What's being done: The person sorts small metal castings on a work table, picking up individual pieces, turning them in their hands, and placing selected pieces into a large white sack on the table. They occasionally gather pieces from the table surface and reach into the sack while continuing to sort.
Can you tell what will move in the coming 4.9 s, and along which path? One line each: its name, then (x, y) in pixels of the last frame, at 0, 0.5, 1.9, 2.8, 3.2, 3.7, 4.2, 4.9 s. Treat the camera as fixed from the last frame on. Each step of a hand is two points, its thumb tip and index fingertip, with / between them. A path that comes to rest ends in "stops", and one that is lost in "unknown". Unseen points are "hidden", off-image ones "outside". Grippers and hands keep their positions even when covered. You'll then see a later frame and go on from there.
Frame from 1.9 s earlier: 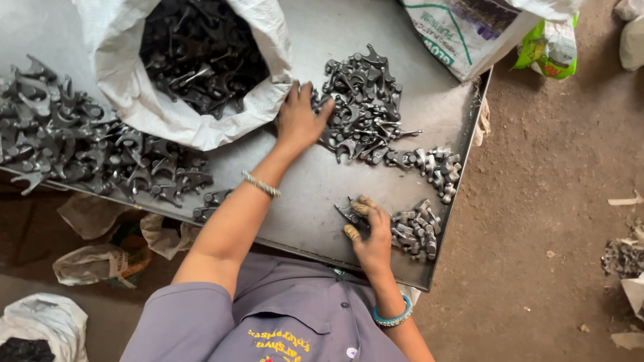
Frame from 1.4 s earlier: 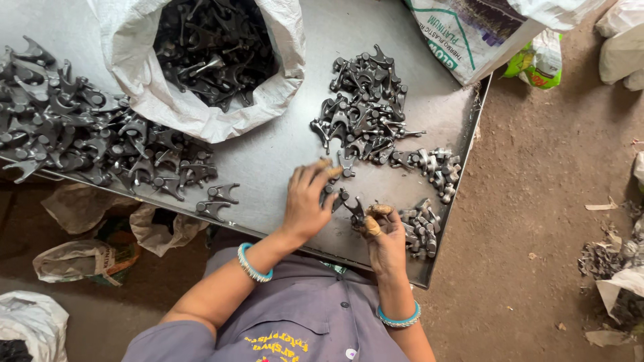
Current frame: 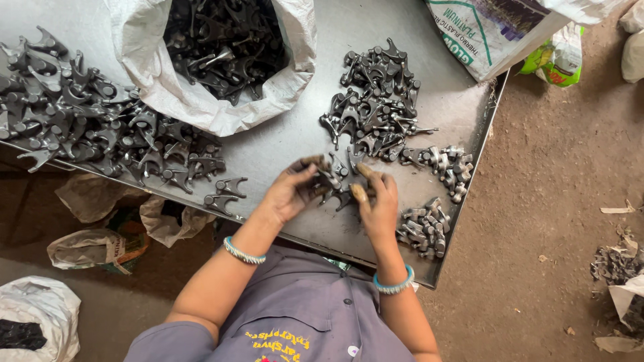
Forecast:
handful of forked metal castings: (320, 181) (309, 187) (304, 198) (330, 205) (307, 184) (325, 195) (335, 202) (311, 136)
forked metal casting: (337, 169) (337, 169) (337, 169) (337, 169) (349, 172) (376, 187) (344, 196) hidden
forked metal casting: (344, 199) (344, 199) (344, 199) (344, 199) (344, 199) (344, 199) (351, 200) (359, 202)
left hand: (314, 167)/(321, 160) (319, 179)/(327, 164) (321, 191)/(327, 182) (331, 170)/(348, 185) (307, 154)/(319, 170) (332, 168)/(344, 179) (334, 170)/(350, 183) (329, 152)/(323, 121)
right hand: (353, 186)/(362, 171) (367, 195)/(376, 189) (370, 199)/(388, 179) (369, 190)/(367, 185) (346, 180)/(360, 164) (388, 185)/(382, 178) (363, 195)/(358, 190) (357, 208)/(366, 194)

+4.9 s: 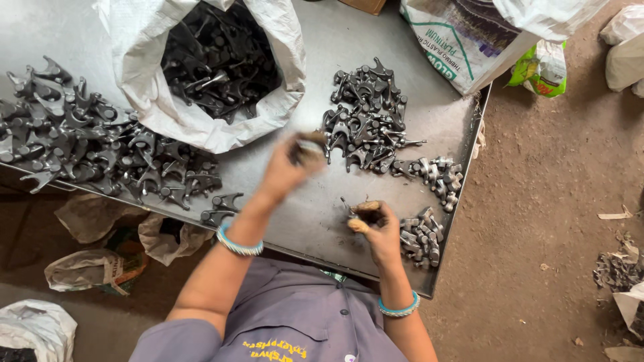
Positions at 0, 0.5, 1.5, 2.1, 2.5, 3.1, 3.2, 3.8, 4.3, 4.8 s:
handful of forked metal castings: hidden hidden hidden hidden (321, 199) (325, 206) (328, 214) (329, 215) (312, 207) (309, 209)
left hand: (322, 166)/(316, 136) (352, 205)/(350, 200) (344, 143)/(331, 99) (338, 184)/(327, 156) (325, 233)/(324, 182) (348, 217)/(343, 204) (350, 222)/(343, 213) (350, 215)/(344, 221) (314, 183)/(326, 193) (315, 210)/(330, 197)
right hand: (352, 219)/(361, 206) (376, 202)/(367, 199) (347, 169)/(369, 143) (347, 224)/(355, 204) (347, 216)/(356, 197) (379, 227)/(386, 207) (378, 227)/(383, 207) (369, 226)/(366, 215) (355, 204)/(344, 185) (380, 219)/(392, 202)

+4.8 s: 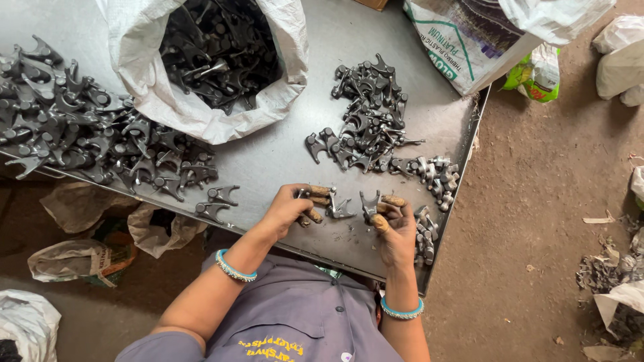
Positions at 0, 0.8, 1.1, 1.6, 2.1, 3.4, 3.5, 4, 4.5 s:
handful of forked metal castings: (305, 204) (319, 212) (243, 175) (197, 154) (173, 166) hidden hidden hidden hidden
forked metal casting: hidden hidden (342, 202) (361, 202) (366, 211) (363, 215) (366, 219) (370, 221) (350, 222)
handful of forked metal castings: hidden hidden hidden hidden hidden (311, 150) (320, 153) (311, 205) (328, 232)
left hand: (310, 206)/(327, 193) (337, 214)/(336, 208) (245, 159)/(246, 156) (181, 140)/(198, 145) (140, 150)/(164, 145) (318, 154)/(326, 127) (319, 161)/(328, 135) (335, 205)/(330, 204) (345, 212)/(346, 218)
right hand: (375, 216)/(387, 200) (356, 211)/(355, 204) (354, 202)/(345, 179) (370, 213)/(378, 191) (387, 209)/(374, 210) (362, 228)/(374, 207) (373, 228)/(379, 208) (376, 228)/(381, 211) (360, 226)/(369, 219)

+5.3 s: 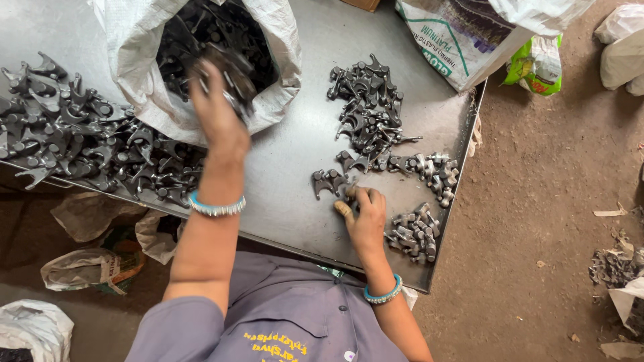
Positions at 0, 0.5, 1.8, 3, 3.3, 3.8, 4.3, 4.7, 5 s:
handful of forked metal castings: hidden (329, 187) (304, 190) (333, 217) (324, 209) (291, 190) (302, 189) (312, 192) (300, 184)
forked metal casting: hidden hidden hidden (320, 181) (320, 181) (327, 183) (343, 197) hidden hidden
left hand: (219, 68)/(215, 65) (339, 195)/(339, 175) (308, 177)/(304, 188) (347, 221)/(343, 209) (335, 200)/(333, 198) (295, 167)/(301, 175) (312, 176)/(314, 174) (317, 168)/(319, 174) (312, 170)/(314, 170)
right hand: (337, 204)/(351, 192) (365, 218)/(371, 205) (336, 193)/(341, 168) (370, 222)/(376, 200) (361, 217)/(362, 201) (316, 193)/(335, 172) (340, 208)/(351, 191) (337, 167)/(349, 151) (337, 179)/(342, 163)

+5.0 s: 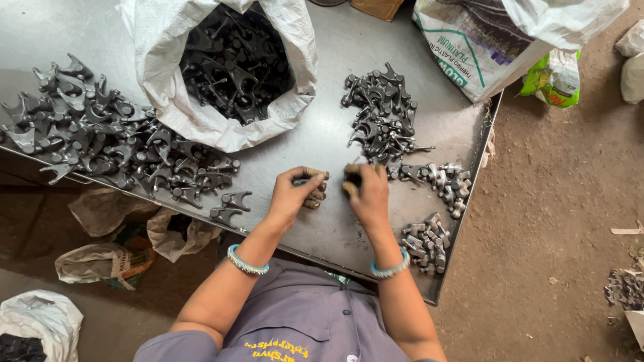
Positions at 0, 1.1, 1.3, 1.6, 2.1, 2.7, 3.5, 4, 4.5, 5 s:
handful of forked metal castings: (310, 189) (326, 211) (289, 149) (227, 83) hidden hidden hidden hidden hidden hidden
forked metal casting: hidden hidden hidden (361, 201) (369, 218) (360, 211) (322, 201) hidden hidden hidden
handful of forked metal castings: hidden hidden hidden hidden hidden hidden hidden (326, 211) (335, 219) (317, 198)
left hand: (322, 175)/(324, 176) (334, 190)/(336, 201) (289, 131)/(293, 138) (234, 81)/(197, 70) (267, 108)/(255, 83) (346, 207)/(345, 202) (326, 177)/(328, 184) (333, 199)/(334, 197) (347, 213)/(349, 207) (308, 161)/(326, 171)
right hand: (347, 185)/(353, 170) (362, 198)/(364, 188) (350, 187)/(370, 165) (352, 206)/(359, 190) (378, 228)/(382, 205) (366, 220)/(368, 207) (359, 183)/(374, 177) (381, 234)/(389, 218) (396, 226)/(384, 225) (359, 216)/(381, 202)

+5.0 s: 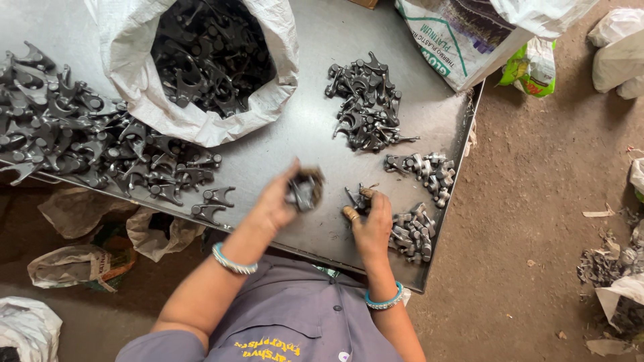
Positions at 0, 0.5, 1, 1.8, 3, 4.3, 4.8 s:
forked metal casting: (358, 199) (357, 204) (355, 213) (324, 203) hidden hidden hidden
forked metal casting: (394, 163) (394, 163) (394, 163) (394, 163) (357, 206) (351, 218) (303, 202)
left hand: (293, 154)/(312, 163) (323, 171)/(320, 150) (351, 203)/(340, 208) (323, 194)/(312, 197) (288, 195)/(278, 177) (331, 192)/(338, 208) (315, 177)/(317, 187)
right hand: (347, 208)/(368, 194) (372, 207)/(372, 199) (375, 205)/(366, 207) (370, 196)/(381, 187) (357, 217)/(370, 200) (347, 235)/(356, 216) (354, 214)/(367, 199)

